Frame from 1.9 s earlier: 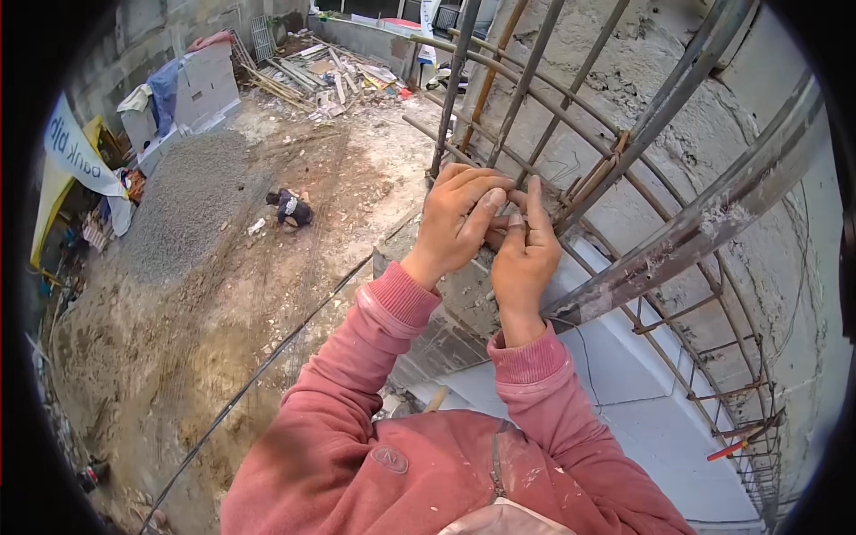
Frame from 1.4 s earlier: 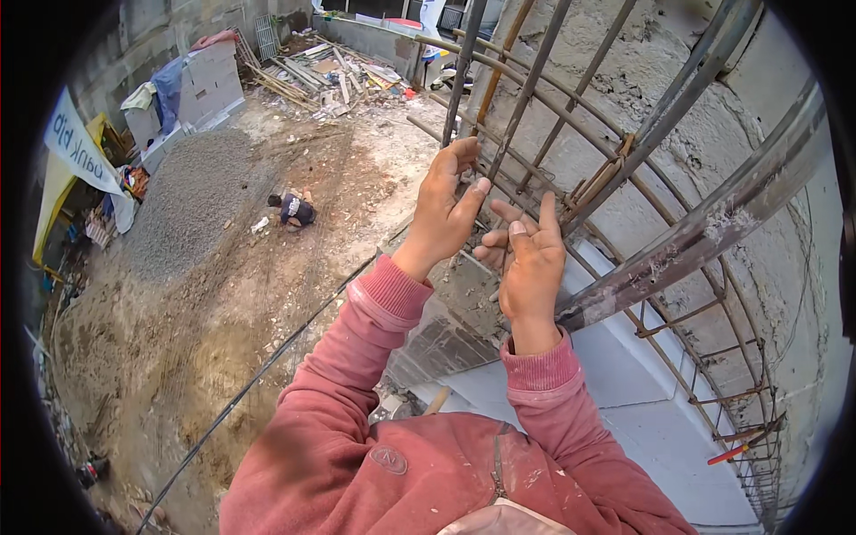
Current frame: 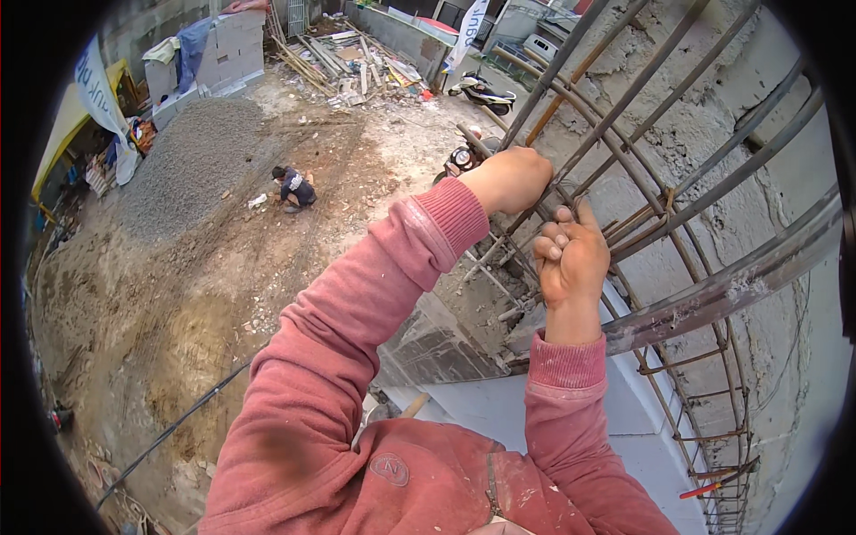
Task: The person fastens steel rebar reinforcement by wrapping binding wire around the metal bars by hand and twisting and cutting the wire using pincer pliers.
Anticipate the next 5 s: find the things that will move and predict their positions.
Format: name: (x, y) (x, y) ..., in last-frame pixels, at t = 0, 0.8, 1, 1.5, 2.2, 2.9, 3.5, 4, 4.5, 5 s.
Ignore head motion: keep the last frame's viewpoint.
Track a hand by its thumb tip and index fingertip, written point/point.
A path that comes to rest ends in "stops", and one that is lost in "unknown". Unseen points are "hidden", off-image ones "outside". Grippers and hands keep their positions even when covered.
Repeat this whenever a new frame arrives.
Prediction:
thin binding wire piece: (559, 198) hidden hidden hidden hidden hidden hidden (583, 231) (562, 221) (567, 213)
left hand: (523, 188)/(527, 185) (535, 184)/(533, 183) (533, 185)/(537, 185) (544, 251)/(559, 241) (539, 192)/(544, 192) (564, 199)/(565, 198) (547, 226)/(559, 198) (577, 227)/(557, 196) (578, 223)/(556, 196) (566, 205)/(561, 193)
right hand: (560, 219)/(575, 193) (604, 227)/(605, 203) (604, 193)/(606, 186) (604, 217)/(600, 203) (583, 207)/(584, 210) (571, 222)/(580, 221) (553, 240)/(569, 217) (593, 207)/(595, 198) (567, 196)/(574, 188) (578, 195)/(583, 186)

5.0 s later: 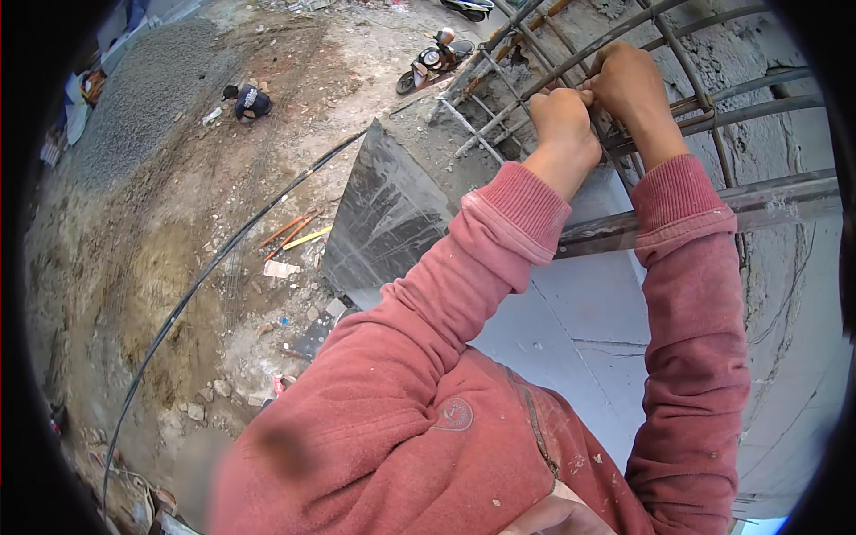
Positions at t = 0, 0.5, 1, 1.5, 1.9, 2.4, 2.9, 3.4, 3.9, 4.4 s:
pincer pliers with orange handles: (714, 411) (714, 411) (714, 411) (714, 411) (714, 411) (714, 411) (714, 411) (750, 447) (753, 387) (636, 175)
thin binding wire piece: (586, 94) (579, 99) (565, 101) (559, 106) (553, 110) (546, 116) (546, 116) (546, 116) (546, 116) hidden
left hand: (583, 86)/(576, 75) (555, 95)/(568, 81) (561, 128)/(548, 91) (539, 126)/(524, 88) (548, 108)/(543, 80) (530, 160)/(534, 128) (526, 157)/(544, 114) (520, 175)/(534, 124) (516, 194)/(532, 132) (573, 200)/(577, 131)
right hand: (597, 80)/(601, 74) (589, 77)/(601, 75) (585, 79)/(588, 83) (589, 58)/(600, 66) (585, 56)/(592, 64) (596, 359)/(604, 313) (690, 415)/(698, 420) (732, 449)/(729, 443) (685, 378)/(666, 371) (573, 238)/(581, 176)

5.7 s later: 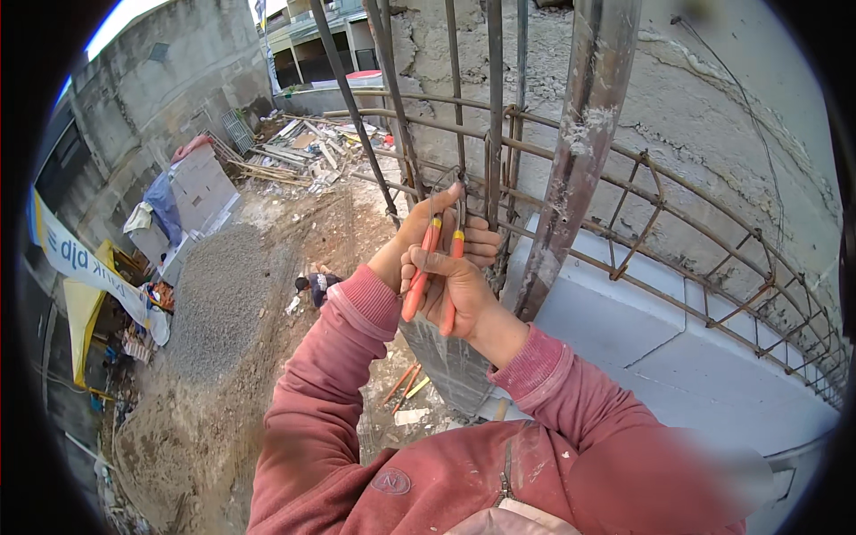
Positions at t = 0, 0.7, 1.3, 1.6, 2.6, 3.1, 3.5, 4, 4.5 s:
pincer pliers with orange handles: (445, 238) (447, 241) (446, 239) (440, 242) (449, 243) (418, 244) (451, 243) (456, 226) (447, 244)
thin binding wire piece: (439, 194) (398, 279) (437, 288) (418, 351) (383, 369) (387, 393) (401, 361) (437, 341) (412, 366)
left hand: (450, 188)/(479, 227) (430, 199)/(440, 205) (405, 203)/(444, 227) (461, 201)/(476, 224) (487, 211)/(465, 244) (447, 204)/(462, 228) (481, 233)/(477, 256) (475, 205)/(477, 247) (464, 227)/(466, 249)
right hand: (415, 253)/(409, 257) (447, 237)/(414, 245) (439, 249)/(425, 245) (435, 266)/(410, 280) (442, 259)/(410, 285) (411, 279)/(388, 293) (452, 275)/(433, 262) (476, 287)/(453, 267) (418, 288)/(419, 292)

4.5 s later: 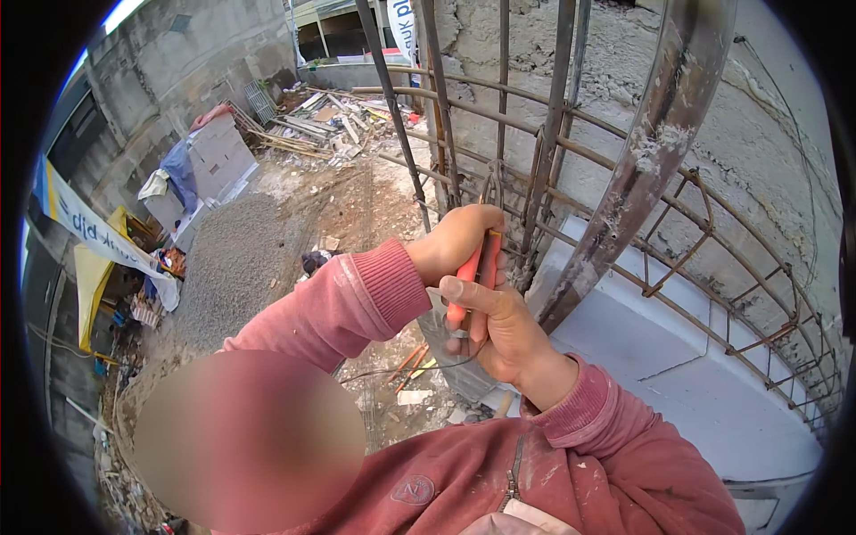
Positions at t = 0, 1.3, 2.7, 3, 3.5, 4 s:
pincer pliers with orange handles: (487, 243) (500, 237) (483, 233) (479, 241) (481, 243) (497, 226)
thin binding wire piece: (435, 366) (463, 375) (484, 388) (446, 395) (403, 388) (619, 377)
left hand: (501, 223)/(501, 247) (521, 200)/(520, 229) (486, 217)/(501, 223) (496, 236)/(495, 247) (494, 217)/(502, 224) (498, 191)/(508, 214)
right hand: (451, 287)/(450, 290) (513, 270)/(489, 253) (511, 279)/(456, 296) (482, 264)/(440, 281) (493, 268)/(439, 293) (499, 257)/(477, 270)

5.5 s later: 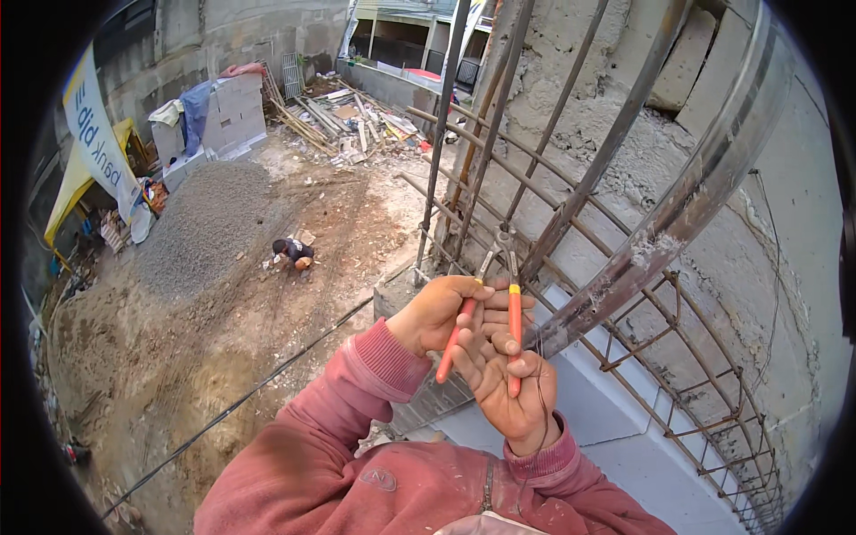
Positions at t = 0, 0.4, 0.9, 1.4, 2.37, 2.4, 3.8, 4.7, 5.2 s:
pincer pliers with orange handles: (495, 297) (497, 283) (500, 284) (496, 286) (419, 388) (419, 389) outside hidden hidden
thin binding wire piece: (542, 408) (551, 392) (571, 371) (549, 378) (533, 415) (534, 416) hidden (600, 502) hidden
left hand: (493, 286)/(519, 286) (490, 264)/(516, 280) (499, 271)/(518, 295) (498, 270)/(513, 296) (482, 310)/(522, 321) (480, 310)/(521, 319) (489, 465)/(477, 461) (584, 508)/(576, 505) (596, 511)/(590, 510)
right hand: (516, 363)/(518, 346) (519, 329)/(512, 321) (515, 316)/(467, 300) (519, 307)/(469, 296) (457, 432)/(445, 463) (456, 432)/(445, 463) outside outside outside

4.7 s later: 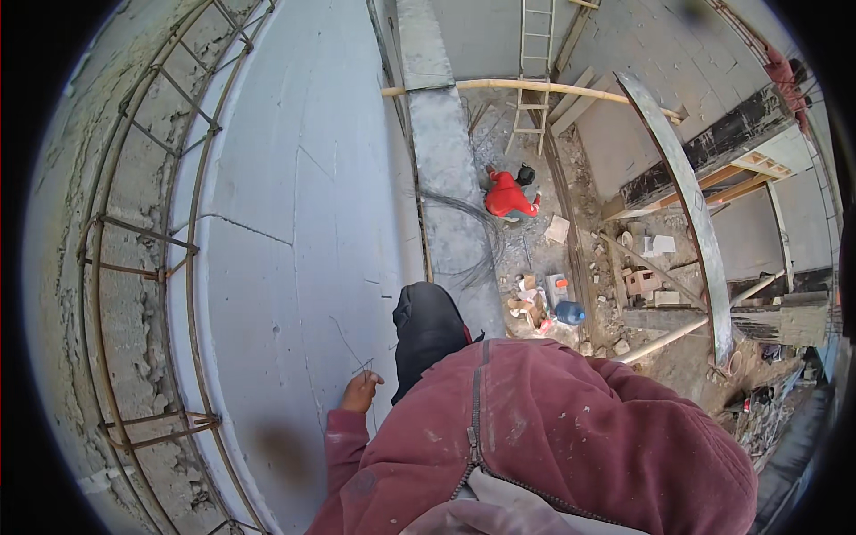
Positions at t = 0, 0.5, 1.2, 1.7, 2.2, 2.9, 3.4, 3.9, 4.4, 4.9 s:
pincer pliers with orange handles: hidden hidden hidden (514, 103) (467, 4) outside outside outside outside hidden
thin binding wire piece: (353, 353) hidden hidden (349, 55) hidden hidden hidden hidden outside outside
left hand: (375, 375)/(379, 383) (362, 325)/(367, 329) (371, 219)/(374, 223) (367, 58)/(370, 62) unknown
right hand: (580, 366)/(580, 362) (572, 310)/(571, 307) (574, 191)/(573, 191) (514, 102)/(513, 103) (459, 4)/(461, 8) outside outside outside outside outside

